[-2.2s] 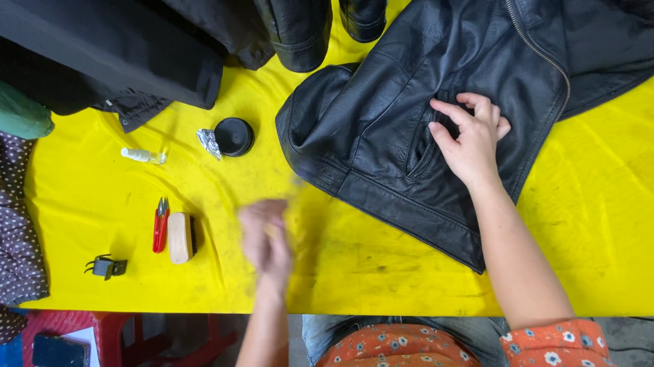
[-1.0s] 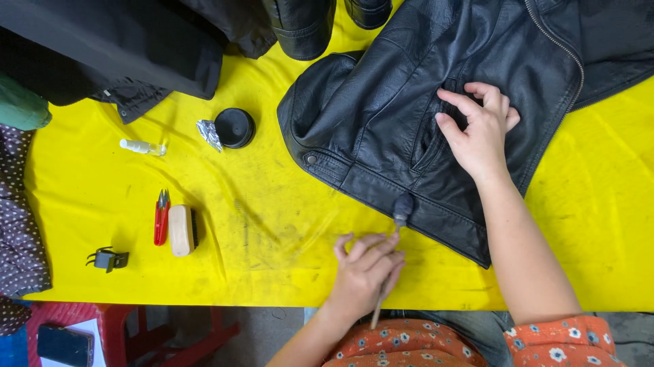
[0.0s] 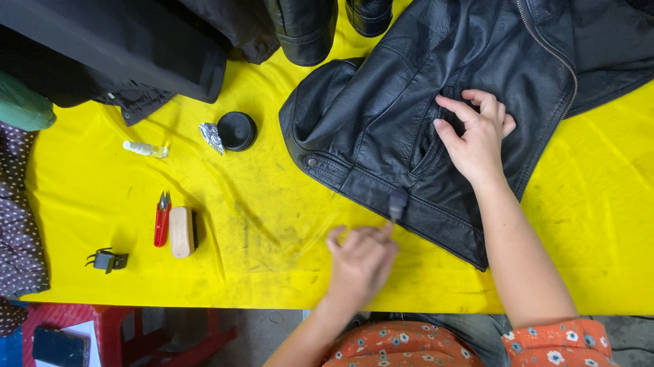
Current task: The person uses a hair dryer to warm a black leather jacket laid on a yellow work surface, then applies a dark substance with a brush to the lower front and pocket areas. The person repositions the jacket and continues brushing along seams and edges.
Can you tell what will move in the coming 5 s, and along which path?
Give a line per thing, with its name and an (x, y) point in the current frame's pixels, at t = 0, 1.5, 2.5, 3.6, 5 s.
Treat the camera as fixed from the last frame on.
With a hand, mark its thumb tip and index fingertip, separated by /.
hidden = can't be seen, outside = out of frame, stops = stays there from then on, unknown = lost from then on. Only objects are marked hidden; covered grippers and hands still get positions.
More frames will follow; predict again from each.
wooden-handled dauber brush: (386, 245) (346, 234) (327, 231) (332, 183) (393, 248)
left hand: (390, 244)/(389, 248) (354, 241)/(356, 241) (332, 220)/(339, 220) (324, 160)/(341, 175) (409, 231)/(392, 243)
right hand: (438, 121)/(439, 103) (440, 120)/(441, 101) (438, 118)/(438, 100) (448, 111)/(447, 95) (461, 111)/(456, 91)

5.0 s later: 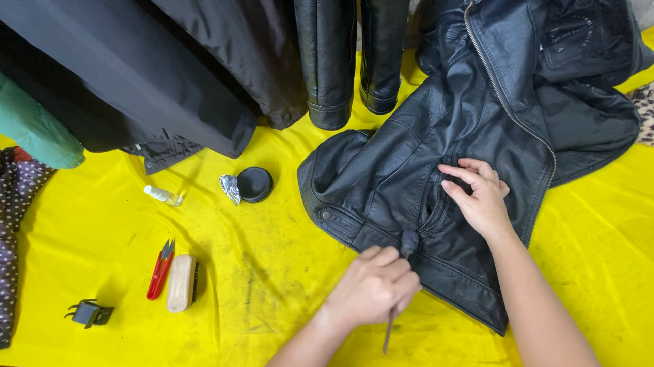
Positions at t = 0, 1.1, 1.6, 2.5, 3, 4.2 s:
wooden-handled dauber brush: (398, 291) (372, 269) (399, 297) (227, 220) (242, 219) (382, 301)
left hand: (411, 276)/(396, 286) (382, 269)/(382, 275) (416, 303)/(416, 302) (227, 213)/(222, 201) (243, 205)/(245, 202) (398, 302)/(405, 293)
right hand: (445, 184)/(440, 169) (445, 184)/(440, 169) (444, 185)/(440, 170) (437, 184)/(433, 170) (437, 185)/(433, 171) (432, 182)/(429, 170)

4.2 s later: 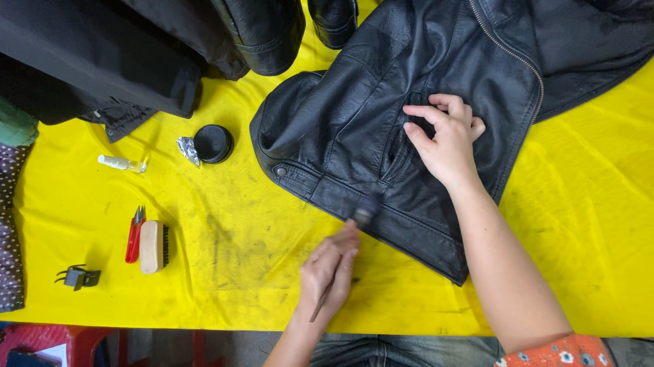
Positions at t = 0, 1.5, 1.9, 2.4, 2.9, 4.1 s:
wooden-handled dauber brush: (340, 260) (403, 304) (398, 297) (407, 297) (380, 279) (366, 279)
left hand: (356, 260)/(366, 251) (408, 325)/(415, 318) (399, 303)/(409, 296) (410, 309)/(418, 303) (389, 293)/(401, 286) (374, 289)/(390, 278)

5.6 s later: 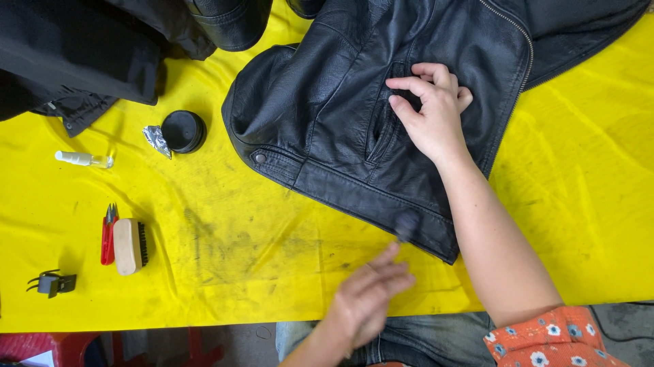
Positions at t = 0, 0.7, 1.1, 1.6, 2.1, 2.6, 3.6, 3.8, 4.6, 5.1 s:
wooden-handled dauber brush: (378, 273) (392, 280) (341, 261) (356, 276) (284, 228) (265, 226) (229, 165) (226, 162) (234, 157) (242, 158)
left hand: (388, 292)/(411, 279) (399, 290)/(420, 278) (349, 281)/(370, 270) (362, 289)/(375, 280) (295, 228)/(301, 212) (264, 221)/(279, 211) (209, 157)/(243, 157) (208, 154)/(241, 154) (217, 146)/(249, 148) (222, 149)/(257, 150)
right hand: (392, 99)/(386, 86) (392, 99)/(386, 87) (392, 100)/(386, 87) (388, 99)/(382, 86) (389, 98)/(382, 86) (389, 98)/(384, 86) (307, 44)/(293, 33) (289, 61)/(288, 42) (297, 19)/outside outside

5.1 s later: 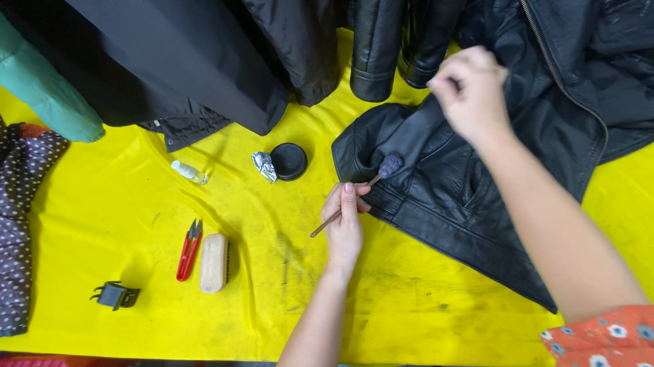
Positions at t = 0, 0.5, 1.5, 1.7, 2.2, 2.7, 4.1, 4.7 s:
wooden-handled dauber brush: (357, 195) (285, 185) (544, 247) (558, 296) (510, 252) (458, 223) (498, 240) (498, 245)
black leather jacket: (514, 127) (518, 115) (539, 115) stops
left hand: (345, 185)/(367, 190) (281, 176)/(293, 172) (562, 254)/(557, 257) (575, 310)/(572, 303) (536, 260)/(529, 264) (481, 229)/(479, 235) (509, 253)/(503, 257) (514, 254)/(505, 253)
right hand: (436, 85)/(438, 86) (636, 128)/(610, 148) (569, 131)/(620, 112) (569, 131)/(615, 113) (565, 133)/(603, 118) (560, 133)/(593, 119) (557, 135)/(588, 119) (558, 137)/(586, 122)

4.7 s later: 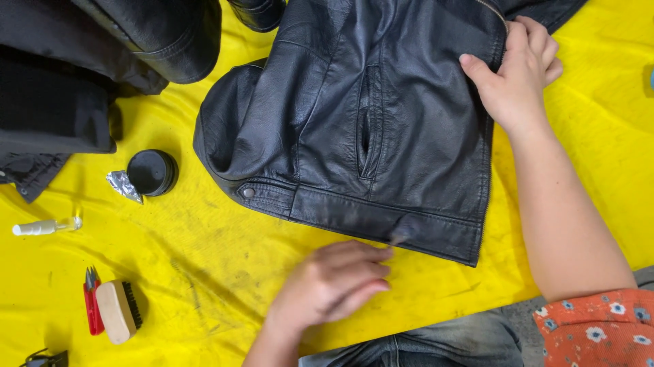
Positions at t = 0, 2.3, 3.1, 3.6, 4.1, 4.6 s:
wooden-handled dauber brush: (368, 270) (237, 229) (280, 236) (245, 217) (252, 212) (225, 220)
black leather jacket: (399, 59) (399, 59) (419, 71) (425, 65) (443, 70) (443, 70)
left hand: (382, 285)/(381, 274) (202, 234)/(209, 215) (264, 206)/(263, 174) (246, 204)/(220, 161) (237, 201)/(216, 162) (165, 219)/(196, 186)
right hand: (463, 58)/(498, 25) (464, 43)/(458, 39) (373, 75)/(401, 44) (389, 117)/(446, 52) (360, 162)/(400, 78) (351, 210)/(337, 172)

